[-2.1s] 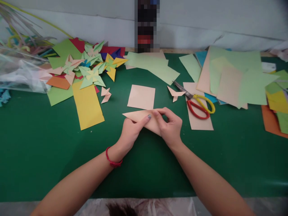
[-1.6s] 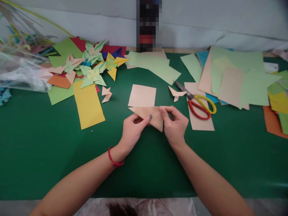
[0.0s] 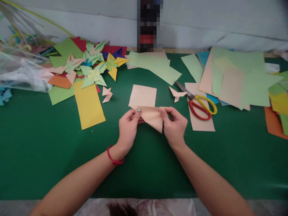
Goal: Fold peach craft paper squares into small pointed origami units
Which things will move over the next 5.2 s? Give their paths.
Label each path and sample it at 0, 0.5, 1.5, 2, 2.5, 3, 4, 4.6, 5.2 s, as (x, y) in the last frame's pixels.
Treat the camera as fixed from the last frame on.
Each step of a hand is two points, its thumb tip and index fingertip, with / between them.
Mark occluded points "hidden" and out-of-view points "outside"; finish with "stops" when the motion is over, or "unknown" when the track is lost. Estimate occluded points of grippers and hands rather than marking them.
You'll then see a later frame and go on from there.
folded peach paper triangle: (152, 116) (152, 116) (152, 126) (152, 126) (155, 122) (153, 125) (153, 126) (154, 124) (157, 115)
left hand: (141, 110)/(143, 113) (139, 108)/(138, 110) (146, 116)/(145, 124) (149, 118)/(149, 121) (144, 115)/(142, 122) (148, 118)/(148, 122) (150, 131)/(150, 133) (150, 129)/(149, 134) (154, 120)/(153, 116)
right hand: (162, 109)/(159, 112) (162, 109)/(160, 111) (153, 116)/(152, 119) (153, 116)/(152, 119) (159, 112)/(157, 114) (155, 115)/(154, 119) (155, 116)/(154, 121) (156, 115)/(155, 119) (165, 107)/(163, 109)

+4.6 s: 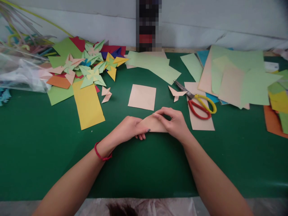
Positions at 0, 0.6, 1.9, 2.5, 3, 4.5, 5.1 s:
folded peach paper triangle: (153, 124) (157, 114) (152, 119) (155, 115) (153, 127) (150, 121) (150, 121)
left hand: (150, 128)/(148, 133) (153, 119)/(153, 116) (145, 111)/(149, 112) (127, 102)/(139, 106) (150, 120)/(151, 124) (154, 120)/(157, 122) (154, 122)/(155, 121)
right hand: (155, 114)/(155, 119) (164, 107)/(162, 109) (158, 111)/(156, 113) (164, 107)/(162, 109) (153, 116)/(153, 120) (157, 112)/(155, 116) (159, 111)/(156, 114)

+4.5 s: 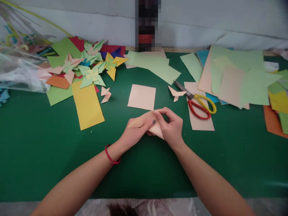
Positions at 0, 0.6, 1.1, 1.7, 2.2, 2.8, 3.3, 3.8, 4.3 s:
folded peach paper triangle: (150, 122) (149, 122) (151, 120) (149, 120) (154, 120) (153, 121) (159, 114) (152, 130) (147, 117)
left hand: (154, 120)/(156, 122) (154, 122)/(155, 121) (157, 124)/(159, 130) (156, 124)/(159, 124) (160, 126)/(159, 142) (152, 118)/(153, 132) (159, 129)/(158, 126) (149, 121)/(149, 123) (139, 111)/(139, 118)
right hand: (156, 112)/(154, 116) (158, 112)/(156, 114) (160, 110)/(157, 112) (158, 111)/(156, 114) (160, 110)/(158, 113) (160, 110)/(158, 113) (168, 105)/(166, 108) (152, 118)/(151, 122) (166, 104)/(157, 106)

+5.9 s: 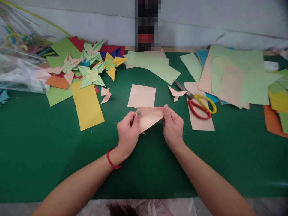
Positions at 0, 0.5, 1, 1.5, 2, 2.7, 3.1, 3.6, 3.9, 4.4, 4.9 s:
left hand: (140, 114)/(142, 119) (140, 114)/(142, 119) (140, 114)/(142, 119) (144, 114)/(145, 118) (142, 112)/(143, 117) (147, 116)/(143, 123) (148, 116)/(143, 123) (146, 115)/(142, 121) (146, 113)/(143, 119) (146, 114)/(146, 114) (153, 119)/(151, 117)
right hand: (166, 108)/(155, 108) (168, 107)/(163, 120) (152, 115)/(153, 123) (153, 115)/(154, 116) (152, 118)/(151, 116) (159, 111)/(160, 115) (168, 103)/(162, 117) (153, 115)/(152, 118) (152, 118)/(151, 112) (159, 110)/(154, 112) (161, 110)/(155, 113)

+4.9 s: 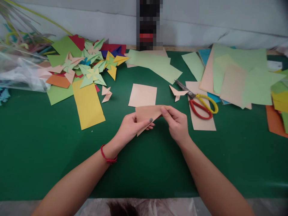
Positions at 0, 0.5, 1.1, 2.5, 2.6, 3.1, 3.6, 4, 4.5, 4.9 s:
folded peach paper triangle: (147, 115) (148, 116) (152, 111) (154, 122) (155, 122) (159, 122) (153, 113) (154, 110) (152, 106) (151, 107)
left hand: (154, 119)/(152, 117) (152, 123)/(151, 119) (145, 113)/(144, 112) (154, 120)/(155, 122) (153, 118)/(155, 124) (141, 108)/(146, 108) (139, 108)/(141, 105) (145, 110)/(145, 110) (140, 107)/(141, 109) (136, 105)/(138, 107)
right hand: (163, 109)/(156, 113) (159, 112)/(157, 111) (162, 111)/(162, 114) (159, 111)/(158, 115) (159, 111)/(159, 115) (160, 111)/(160, 114) (159, 112)/(157, 113) (159, 113)/(160, 115) stops

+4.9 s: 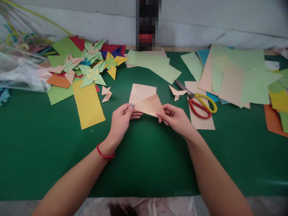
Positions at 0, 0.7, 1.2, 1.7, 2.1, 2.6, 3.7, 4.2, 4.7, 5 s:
folded peach paper triangle: (151, 106) (152, 119) (148, 114) (153, 114) (152, 116) (153, 117) (152, 118) (151, 117) stops
left hand: (136, 104)/(138, 106) (147, 114)/(146, 112) (143, 111)/(142, 110) (140, 113)/(146, 107) (141, 116)/(147, 114) (144, 121)/(145, 122) (147, 124)/(145, 126) (146, 118)/(145, 121) (145, 117)/(144, 115) (145, 116)/(144, 115)
right hand: (158, 113)/(158, 114) (160, 111)/(158, 110) (154, 118)/(157, 121) (162, 107)/(162, 109) (158, 110)/(159, 114) (159, 111)/(159, 112) (160, 112)/(160, 112) (155, 116)/(156, 120) stops

